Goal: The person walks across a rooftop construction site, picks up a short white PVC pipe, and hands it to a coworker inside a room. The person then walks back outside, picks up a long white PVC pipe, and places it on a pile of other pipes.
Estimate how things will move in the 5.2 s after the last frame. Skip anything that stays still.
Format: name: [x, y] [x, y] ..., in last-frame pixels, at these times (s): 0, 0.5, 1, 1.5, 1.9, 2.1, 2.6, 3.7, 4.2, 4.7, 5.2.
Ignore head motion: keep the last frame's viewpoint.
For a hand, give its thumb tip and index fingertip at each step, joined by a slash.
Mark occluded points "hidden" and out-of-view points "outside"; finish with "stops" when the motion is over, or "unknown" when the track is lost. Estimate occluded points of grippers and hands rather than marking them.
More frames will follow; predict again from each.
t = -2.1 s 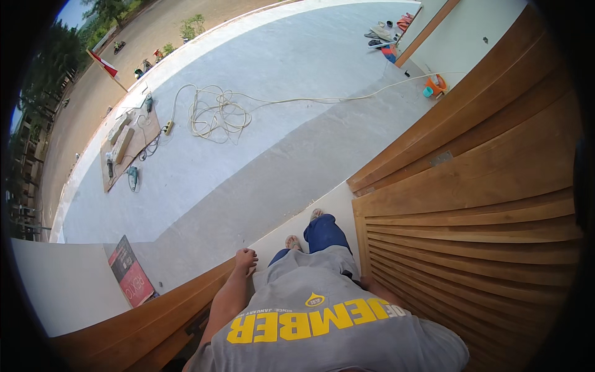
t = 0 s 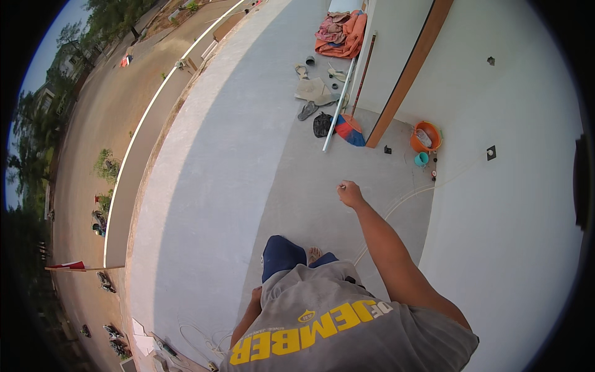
left hand: [266, 286]/[265, 287] [225, 200]/[229, 203] [236, 94]/[237, 99] [226, 99]/[226, 101] [251, 32]/[252, 33] [259, 25]/[260, 25] [255, 24]/[255, 25] outside outside outside outside
right hand: [338, 187]/[339, 189] [348, 220]/[350, 220] [322, 131]/[322, 134] [308, 46]/[308, 49] [311, 69]/[312, 72] [311, 60]/[312, 62] outside/[306, 0] outside outside outside outside

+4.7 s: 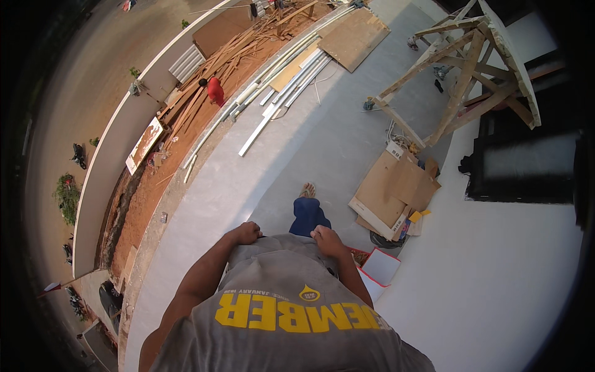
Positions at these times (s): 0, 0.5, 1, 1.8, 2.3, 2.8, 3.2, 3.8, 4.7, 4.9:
short white PVC pipe: [247, 93] [247, 93] [247, 93] [245, 87] [245, 79] [266, 71] [268, 73] [270, 74] [261, 78] [250, 86]
left hand: [259, 235]/[256, 236] [294, 168]/[289, 174] [275, 124]/[273, 126] [245, 93]/[239, 89] [248, 78]/[245, 79] [261, 68]/[270, 68] [263, 71]/[272, 71] [272, 73]/[272, 72] [254, 72]/[257, 74] [253, 84]/[251, 83]
right hand: [311, 234]/[317, 238] [339, 159]/[346, 164] [315, 110]/[317, 109] [286, 99]/[285, 98] [286, 105]/[285, 104] [284, 110]/[283, 109] stops

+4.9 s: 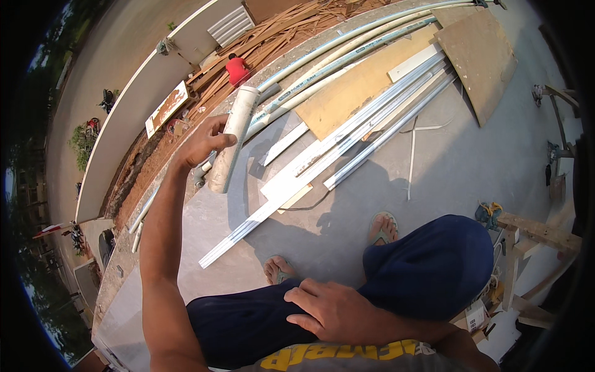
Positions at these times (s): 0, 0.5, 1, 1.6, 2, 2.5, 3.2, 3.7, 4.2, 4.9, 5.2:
short white PVC pipe: [232, 139] [215, 185] [226, 190] [228, 192] [227, 193] [218, 188] hidden hidden hidden hidden hidden
left hand: [235, 140]/[240, 127] [220, 196]/[217, 178] [234, 207]/[233, 186] [231, 208]/[229, 186] [230, 207]/[225, 185] [214, 202]/[216, 184] outside unknown
right hand: [293, 319]/[294, 299] [297, 315]/[297, 295] [293, 314]/[295, 292] [291, 309]/[290, 291] [284, 311]/[287, 296] [291, 315]/[298, 309] [444, 371]/[434, 314] unknown

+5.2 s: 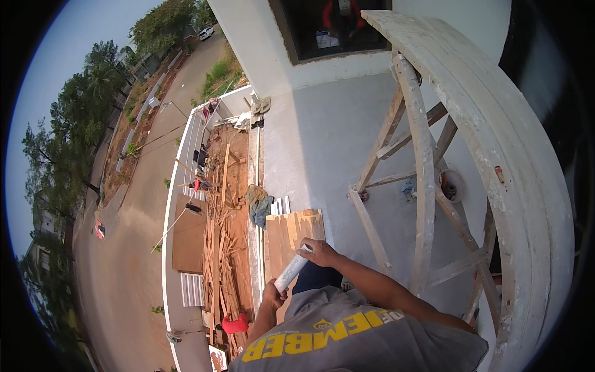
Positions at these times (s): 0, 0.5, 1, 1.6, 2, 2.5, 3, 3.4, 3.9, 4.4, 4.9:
short white PVC pipe: [292, 270] [299, 199] [318, 135] [292, 87] [304, 65] [332, 52] [352, 38] [362, 29] [360, 15] [362, 23] [363, 35]
left hand: [274, 279]/[284, 281] [276, 197]/[277, 204] [304, 128]/[305, 130] [277, 91]/[281, 96] [292, 66]/[295, 69] [320, 53]/[321, 57] [341, 39]/[342, 43] [352, 27]/[353, 29] [354, 12]/[354, 13] [354, 22]/[354, 23] [356, 39]/[360, 45]
right hand: [300, 253]/[305, 248] [317, 202]/[311, 187] [332, 147]/[332, 140] [298, 80]/[303, 84] [313, 59]/[314, 65] [338, 50]/[341, 48] [358, 31]/[362, 34] [373, 27]/[370, 31] [369, 17]/[368, 21] [369, 24]/[370, 22] [362, 27]/[364, 26]

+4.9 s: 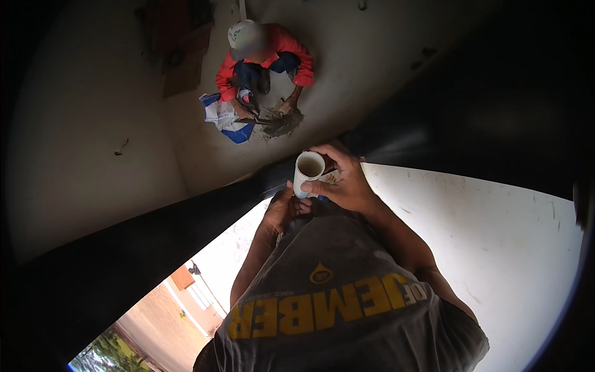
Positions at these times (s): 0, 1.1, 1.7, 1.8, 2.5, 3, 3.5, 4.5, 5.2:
short white PVC pipe: [308, 175] [292, 148] [274, 152] [271, 151] [271, 150] [282, 139] [284, 127] [272, 127] [255, 134]
left hand: [286, 181]/[304, 189] [268, 174]/[252, 162] [229, 162]/[228, 161] [226, 160]/[229, 163] [225, 160]/[228, 157] [167, 199]/[168, 183] [82, 274]/[80, 294] [73, 243]/[70, 260] [71, 238]/[72, 260]
right hand: [303, 184]/[308, 152] [306, 120]/[298, 127] [301, 128]/[308, 124] [300, 129]/[304, 128] [309, 131]/[299, 143] [320, 135]/[308, 144] [323, 126]/[306, 136] [307, 125]/[292, 134] [277, 119]/[271, 120]

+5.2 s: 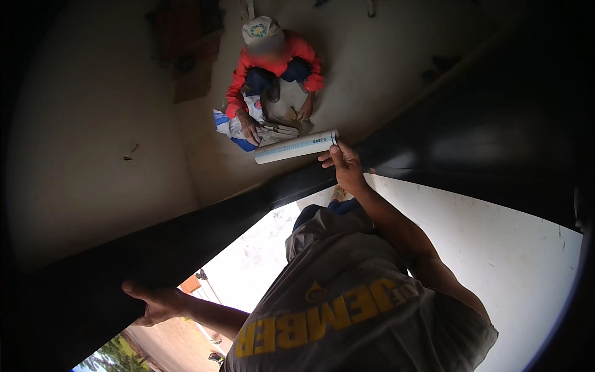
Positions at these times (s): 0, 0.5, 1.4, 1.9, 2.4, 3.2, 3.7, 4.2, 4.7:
short white PVC pipe: [297, 147] [299, 142] [309, 101] [309, 101] [309, 101] [309, 101] [309, 101] [309, 101] [300, 126]
left hand: [121, 279]/[118, 297] [127, 289]/[122, 308] [127, 289]/[128, 307] [126, 288]/[121, 305] [131, 288]/[131, 303] [133, 288]/[139, 318] [163, 315]/[160, 327] [158, 321]/[155, 328] [157, 322]/[153, 325]
right hand: [334, 145]/[324, 142] [328, 140]/[319, 137] [347, 197]/[347, 195] [363, 190]/[364, 190] [357, 192]/[359, 191] [359, 191]/[363, 192] [343, 191]/[348, 190] [316, 158]/[316, 163] [300, 122]/[294, 135]

